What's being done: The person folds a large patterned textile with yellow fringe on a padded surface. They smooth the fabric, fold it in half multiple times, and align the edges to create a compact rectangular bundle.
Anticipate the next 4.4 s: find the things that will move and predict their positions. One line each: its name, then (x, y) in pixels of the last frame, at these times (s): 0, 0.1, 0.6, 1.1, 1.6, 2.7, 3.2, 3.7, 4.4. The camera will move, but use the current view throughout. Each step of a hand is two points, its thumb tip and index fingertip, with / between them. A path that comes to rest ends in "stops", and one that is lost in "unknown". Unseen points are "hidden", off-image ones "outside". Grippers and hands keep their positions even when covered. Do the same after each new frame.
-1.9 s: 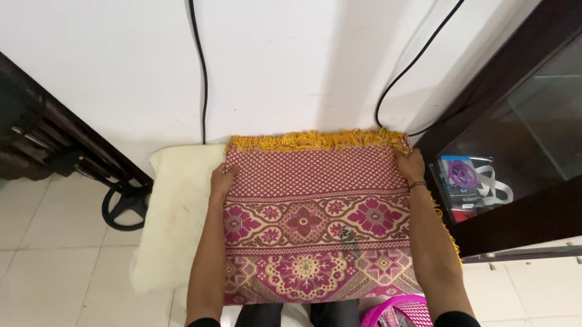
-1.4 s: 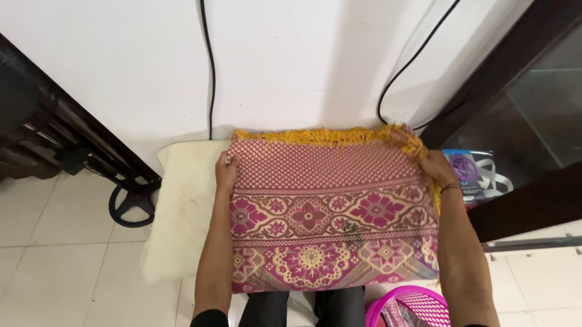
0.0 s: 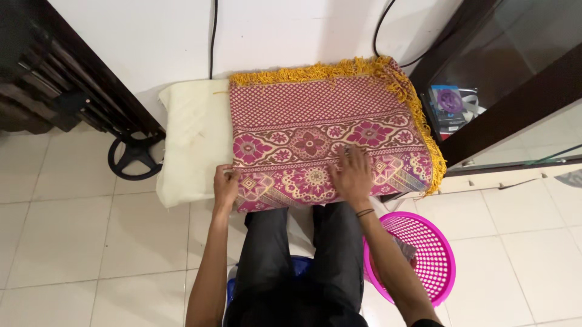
magenta patterned textile with yellow fringe: (326, 138) (327, 138) (328, 135) (331, 135) (343, 169) (334, 170) (324, 171) stops
left hand: (238, 169)/(233, 165) (239, 168)/(236, 167) (248, 127)/(248, 124) (315, 184)/(322, 178) (291, 258)/(306, 261) (401, 231)/(412, 213) (374, 301)/(381, 278) (377, 217)/(374, 186) (380, 243)/(389, 229)
right hand: (329, 163)/(340, 145) (342, 162)/(356, 146) (383, 139)/(400, 124) (386, 93)/(369, 100) (433, 223)/(446, 206) (390, 289)/(391, 266) (396, 193)/(408, 186) (388, 202)/(408, 188) (381, 242)/(388, 238)

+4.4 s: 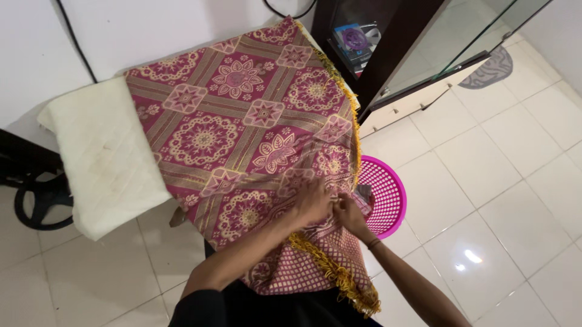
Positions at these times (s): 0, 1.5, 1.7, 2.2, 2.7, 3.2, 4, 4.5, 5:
magenta patterned textile with yellow fringe: (259, 154) (256, 151) (252, 151) (247, 138) (248, 144) (244, 141) (247, 108) (248, 125) (241, 123)
left hand: (330, 203)/(335, 187) (280, 212)/(283, 187) (271, 208)/(276, 173) (225, 174)/(233, 136) (183, 194)/(179, 148) (123, 157)/(119, 134) (129, 102)/(119, 89) (152, 137)/(154, 136) (167, 166)/(148, 155)
right hand: (332, 201)/(338, 194) (330, 249)/(339, 227) (341, 225)/(341, 201) (353, 117)/(359, 93) (371, 94)/(371, 85) (361, 67)/(368, 65) (275, 23)/(274, 8) (271, 93)/(273, 79) (336, 109)/(349, 105)

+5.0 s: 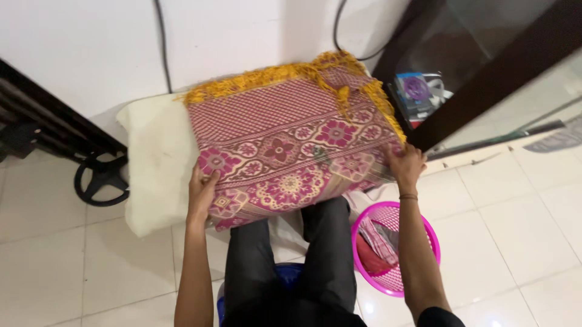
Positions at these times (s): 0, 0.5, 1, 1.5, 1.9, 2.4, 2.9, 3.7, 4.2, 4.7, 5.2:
magenta patterned textile with yellow fringe: (293, 145) (287, 143) (282, 142) (279, 146) (280, 141) (288, 144) (284, 143) (284, 141) (286, 141) (285, 138) (283, 145)
left hand: (219, 173)/(204, 159) (294, 147)/(276, 137) (356, 128)/(335, 115) (385, 118)/(358, 97) (379, 122)/(373, 108) (340, 171)/(337, 155) (388, 136)/(372, 133) (365, 126)/(339, 111) (334, 135)/(313, 120) (353, 165)/(352, 156) (374, 150)/(383, 137)
right hand: (388, 146)/(402, 145) (373, 144)/(382, 136) (368, 149)/(370, 146) (383, 151)/(380, 156) (388, 147)/(375, 144) (393, 159)/(393, 156) (384, 168)/(384, 161) (382, 173)/(390, 159) (374, 187)/(378, 160) (392, 184)/(386, 162) (376, 177)/(385, 172)

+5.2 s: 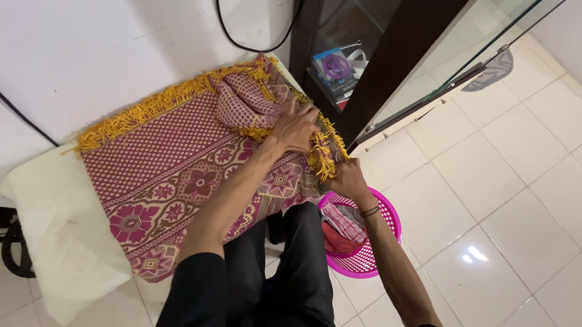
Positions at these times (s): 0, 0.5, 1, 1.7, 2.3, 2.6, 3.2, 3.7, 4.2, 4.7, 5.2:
magenta patterned textile with yellow fringe: (211, 169) (210, 167) (213, 169) (213, 167) (217, 168) (214, 165) (212, 170) (214, 166) (223, 168) (224, 164) (227, 160)
left hand: (311, 148)/(317, 132) (292, 144)/(301, 112) (290, 87)/(294, 77) (281, 73)/(271, 57) (260, 129)/(266, 92) (254, 82)/(262, 72) (267, 74)/(257, 61) (277, 66)/(267, 58) (254, 162)/(247, 145) (183, 253)/(151, 266) (179, 263)/(159, 256)
right hand: (318, 177)/(327, 168) (331, 164)/(330, 165) (323, 172)/(337, 182) (329, 174)/(338, 173) (332, 165)/(336, 155) (329, 164)/(339, 153) (330, 156)/(338, 176) (335, 154)/(345, 158) (334, 147)/(344, 146) (260, 186)/(259, 168) (215, 242)/(200, 229)

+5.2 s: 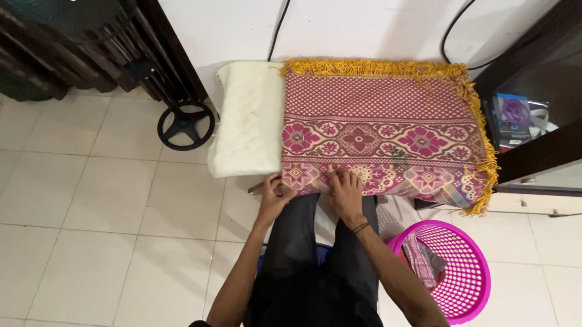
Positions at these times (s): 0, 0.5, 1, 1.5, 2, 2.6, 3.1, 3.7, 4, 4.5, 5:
magenta patterned textile with yellow fringe: (382, 134) (376, 138) (381, 136) (384, 136) (387, 133) (388, 133) (395, 131) (399, 136) (415, 135) stops
left hand: (294, 190)/(281, 176) (296, 179)/(291, 174) (287, 170)/(286, 171) (292, 172)/(292, 173) (307, 139)/(304, 133) (311, 128)/(313, 125) (318, 86)/(346, 87) (338, 70)/(347, 80) (388, 110)/(372, 98) (376, 100)/(363, 97) (383, 110)/(372, 92)
right hand: (330, 191)/(329, 173) (373, 190)/(384, 189) (409, 186)/(395, 179) (411, 179)/(412, 177) (389, 179)/(420, 182) (344, 142)/(359, 128) (367, 135)/(372, 117) (379, 146)/(378, 137) (443, 153)/(443, 149) (430, 144)/(443, 144) (442, 144)/(452, 148)

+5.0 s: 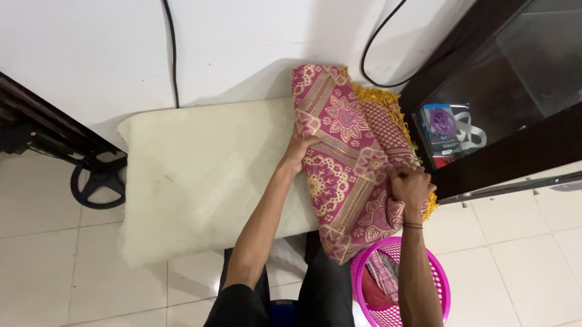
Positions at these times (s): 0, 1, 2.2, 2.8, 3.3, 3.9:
magenta patterned textile with yellow fringe: (356, 159) (310, 155) (296, 170) (286, 187) (289, 183) (273, 189)
left hand: (320, 140)/(306, 118) (269, 128)/(257, 122) (223, 204)/(207, 202) (196, 244)/(174, 250) (193, 246)/(169, 249) (314, 188)/(309, 177)
right hand: (386, 169)/(396, 169) (340, 153)/(351, 161) (360, 207)/(393, 213) (381, 216)/(396, 220) (382, 220)/(389, 214) (337, 182)/(353, 171)

